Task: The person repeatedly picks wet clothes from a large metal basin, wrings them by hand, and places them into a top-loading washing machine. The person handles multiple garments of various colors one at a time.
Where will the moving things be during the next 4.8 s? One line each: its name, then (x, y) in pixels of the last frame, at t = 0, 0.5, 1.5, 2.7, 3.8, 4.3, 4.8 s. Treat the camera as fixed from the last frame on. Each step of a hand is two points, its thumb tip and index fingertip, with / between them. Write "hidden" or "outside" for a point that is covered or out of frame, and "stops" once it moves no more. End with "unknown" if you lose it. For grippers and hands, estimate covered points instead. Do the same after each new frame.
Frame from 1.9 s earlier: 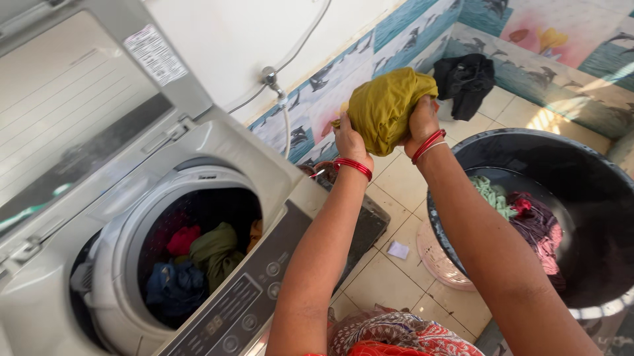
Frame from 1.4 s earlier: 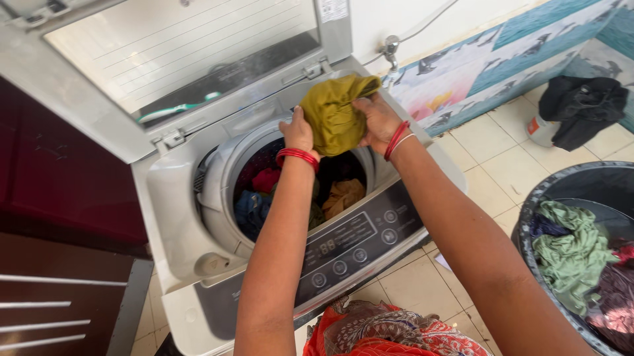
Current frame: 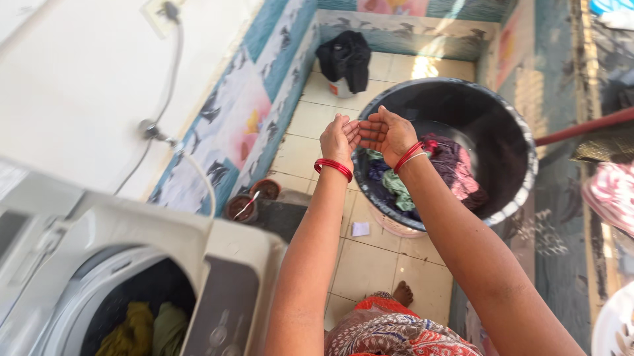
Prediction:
light green garment: (395, 184) (395, 184) (386, 177) (426, 136) (443, 110) (466, 80) (459, 91)
left hand: (337, 114)/(349, 117) (416, 114)/(421, 118) (366, 173)/(365, 177) (421, 157)/(408, 124) (447, 53)/(450, 32) (452, 109)/(445, 94) (459, 60)/(451, 47)
right hand: (383, 107)/(370, 118) (446, 109)/(435, 118) (380, 204)/(377, 202) (466, 84)/(467, 78) (461, 110)/(457, 118) outside/(518, 9) (463, 92)/(504, 62)

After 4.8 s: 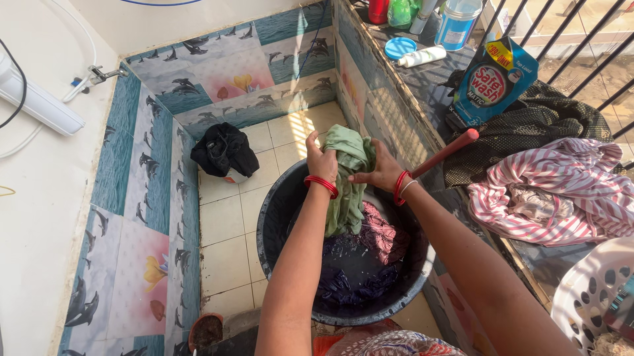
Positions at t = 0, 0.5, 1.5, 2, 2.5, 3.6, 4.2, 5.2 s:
light green garment: (347, 173) (357, 174) (351, 164) (347, 165) (347, 137) (359, 168) (358, 162) (359, 171)
left hand: (333, 145)/(321, 133) (345, 162)/(328, 142) (320, 145)/(322, 136) (322, 155)/(322, 146) (365, 207)/(332, 173) (320, 169)/(333, 164) (298, 190)/(320, 188) (362, 182)/(352, 156)
right hand: (350, 176)/(372, 136) (362, 143)/(365, 134) (379, 148)/(357, 156) (373, 142)/(360, 141) (379, 118)/(360, 113) (380, 148)/(362, 150) (383, 152)/(365, 147) (350, 201)/(359, 160)

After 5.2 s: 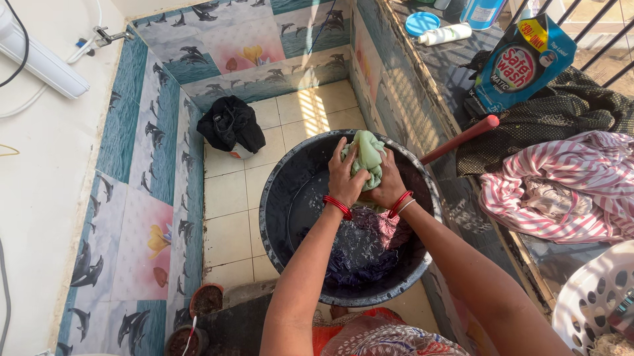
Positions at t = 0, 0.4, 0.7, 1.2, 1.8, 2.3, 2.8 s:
light green garment: (367, 158) (355, 167) (353, 171) (353, 173) (342, 179) (307, 206) (224, 262)
left hand: (369, 169)/(359, 142) (350, 164)/(343, 162) (348, 170)/(342, 166) (344, 169)/(340, 168) (343, 182)/(324, 169) (309, 210)/(295, 193) (226, 273)/(203, 258)
right hand: (356, 188)/(366, 146) (350, 187)/(354, 168) (349, 192)/(352, 175) (352, 196)/(353, 178) (347, 203)/(343, 182) (322, 230)/(309, 208) (253, 278)/(228, 260)

